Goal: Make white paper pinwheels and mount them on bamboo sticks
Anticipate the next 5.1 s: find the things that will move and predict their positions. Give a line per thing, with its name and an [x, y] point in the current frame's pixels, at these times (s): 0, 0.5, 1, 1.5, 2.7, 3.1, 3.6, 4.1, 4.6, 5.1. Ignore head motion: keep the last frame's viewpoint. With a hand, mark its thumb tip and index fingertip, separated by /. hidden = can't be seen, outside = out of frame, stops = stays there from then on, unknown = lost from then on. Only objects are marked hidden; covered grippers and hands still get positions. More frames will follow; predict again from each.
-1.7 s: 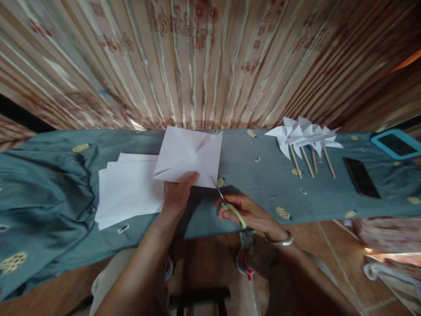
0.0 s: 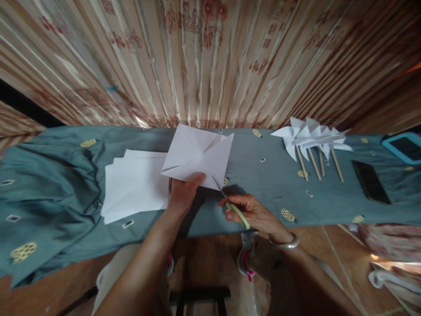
white paper square with diagonal cuts: [199, 155] [199, 156] [198, 155] [199, 157] [211, 163] [213, 164] [212, 164] [212, 165] [212, 166] [230, 179]
scissors with light green handles: [230, 204] [229, 203] [229, 202] [229, 202] [231, 200] [230, 199] [230, 199] [230, 199] [232, 203] [275, 181]
left hand: [208, 174]/[199, 166] [207, 173]/[199, 165] [207, 173]/[199, 163] [209, 174]/[199, 166] [215, 181]/[205, 165] [217, 183]/[208, 169] [218, 183]/[209, 169] [218, 183]/[211, 170] [218, 182]/[207, 171] [232, 194]/[223, 181]
right hand: [223, 217]/[223, 212] [223, 218]/[223, 212] [224, 217]/[223, 211] [224, 218]/[224, 211] [223, 216]/[219, 207] [224, 214]/[225, 211] [223, 214]/[222, 208] [221, 213]/[223, 209] [227, 216]/[224, 212] [276, 188]/[285, 177]

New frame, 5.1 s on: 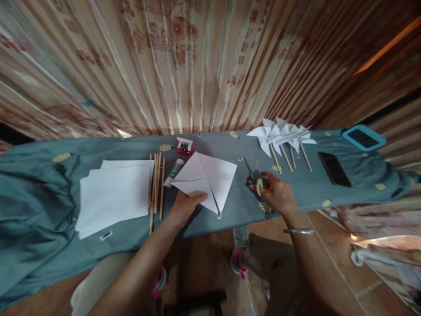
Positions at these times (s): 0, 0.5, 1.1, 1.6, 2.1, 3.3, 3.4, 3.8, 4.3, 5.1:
white paper square with diagonal cuts: [207, 180] [211, 187] [208, 187] [208, 189] [203, 190] [208, 187] stops
scissors with light green handles: [255, 178] [252, 173] stops
green and white glue stick: [176, 170] [176, 170] [176, 170] [176, 170] [176, 170] [213, 182] [215, 181] [218, 180] [228, 171] [218, 177]
white glue stick cap: [168, 183] [168, 183] [168, 183] [168, 183] [168, 183] [204, 193] [205, 192] [207, 191] hidden hidden
left hand: [209, 194]/[202, 182] [207, 197]/[201, 186] [203, 202]/[210, 187] [203, 201]/[209, 188] [204, 200]/[211, 189] [210, 191]/[210, 183] [212, 191]/[211, 188] [213, 190]/[213, 191] [218, 217]/[222, 209] [221, 219]/[224, 212]
right hand: [253, 184]/[261, 173] [249, 173]/[248, 166] [208, 198]/[204, 184] [209, 184]/[201, 178] [206, 169]/[198, 166] [214, 179]/[210, 172] [217, 177]/[214, 171] [222, 174]/[220, 170] [228, 170]/[230, 161] [217, 180]/[217, 169]

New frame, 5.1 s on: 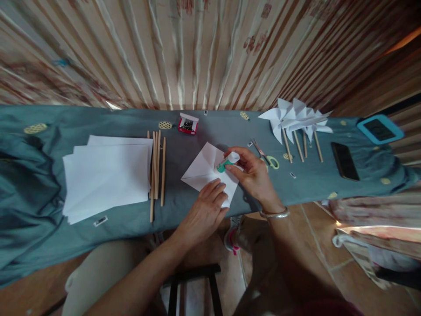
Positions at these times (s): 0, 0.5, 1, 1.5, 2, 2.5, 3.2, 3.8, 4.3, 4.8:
green and white glue stick: [226, 162] [222, 168] [219, 169] [218, 168] [219, 168] [221, 169] [230, 162] [241, 158] [226, 169] [224, 175]
white glue stick cap: hidden hidden hidden hidden hidden hidden hidden [210, 180] [201, 175] [207, 178]
left hand: [227, 208]/[230, 200] [227, 207]/[229, 199] [228, 207]/[228, 199] [228, 207]/[229, 199] [228, 206]/[228, 199] [227, 207]/[229, 200] [227, 206]/[229, 199] [216, 185]/[214, 174] [212, 181]/[206, 169] [211, 186]/[209, 175]
right hand: [226, 166]/[226, 153] [229, 169]/[223, 155] [227, 170]/[217, 158] [220, 170]/[221, 160] [222, 167]/[223, 158] [231, 169]/[217, 162] [238, 155]/[239, 161] [250, 152]/[246, 158] [237, 166]/[233, 163] [235, 172]/[232, 167]

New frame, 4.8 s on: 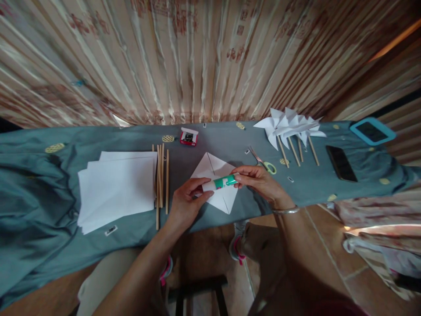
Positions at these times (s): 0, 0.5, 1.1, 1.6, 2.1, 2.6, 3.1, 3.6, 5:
green and white glue stick: [224, 183] [211, 182] [187, 166] stops
white glue stick cap: [208, 186] [196, 186] [184, 178] [175, 173] stops
left hand: [212, 193]/[210, 182] [201, 189]/[201, 180] [181, 177]/[183, 162] [225, 212]/[225, 193] [222, 214]/[225, 200] [219, 211]/[224, 203] [225, 211]/[226, 204] [226, 207]/[226, 201] [219, 207]/[224, 203]
right hand: [234, 179]/[231, 175] [220, 175]/[216, 179] [242, 208]/[231, 185] [232, 206]/[226, 190] [231, 221]/[225, 198] [227, 220]/[224, 202] [229, 218]/[224, 200] [232, 208]/[224, 199] [227, 192]/[226, 191]

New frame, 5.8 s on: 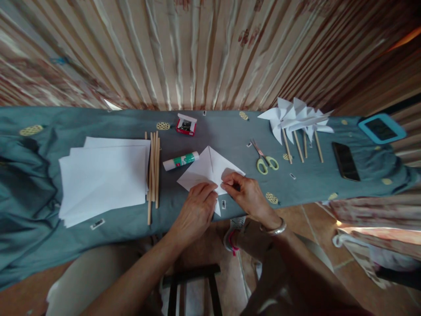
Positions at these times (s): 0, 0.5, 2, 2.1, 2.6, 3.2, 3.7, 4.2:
white paper square with diagonal cuts: [212, 175] [212, 174] [212, 172] [213, 172] [215, 174] [221, 189] stops
left hand: [216, 201]/[220, 199] [216, 199]/[224, 183] [216, 194]/[217, 179] [216, 194]/[217, 179] [216, 193]/[219, 181] [219, 192]/[216, 177] [221, 203]/[219, 178] [225, 203]/[219, 179]
right hand: [224, 185]/[222, 184] [224, 185]/[222, 184] [232, 166]/[229, 154] [231, 164]/[228, 152] [237, 175]/[229, 167] [244, 208]/[234, 200] [241, 200]/[235, 199] [230, 194]/[226, 193]

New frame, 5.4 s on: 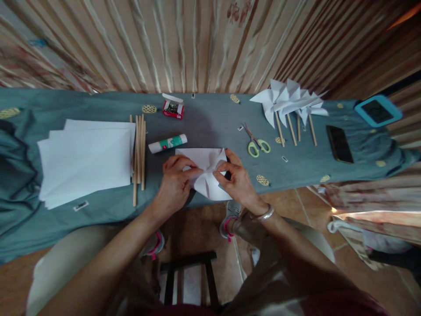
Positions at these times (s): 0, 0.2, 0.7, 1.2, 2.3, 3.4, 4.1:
left hand: [185, 177]/[204, 173] [188, 177]/[206, 174] [196, 177]/[208, 177] [196, 179]/[209, 178] [193, 172]/[203, 175] [192, 168]/[198, 158] [186, 165]/[191, 152]
right hand: [215, 173]/[214, 174] [215, 173]/[214, 174] [215, 173]/[214, 174] [219, 172]/[218, 164] [212, 157]/[214, 159] [243, 174]/[238, 165] [234, 199]/[225, 172]

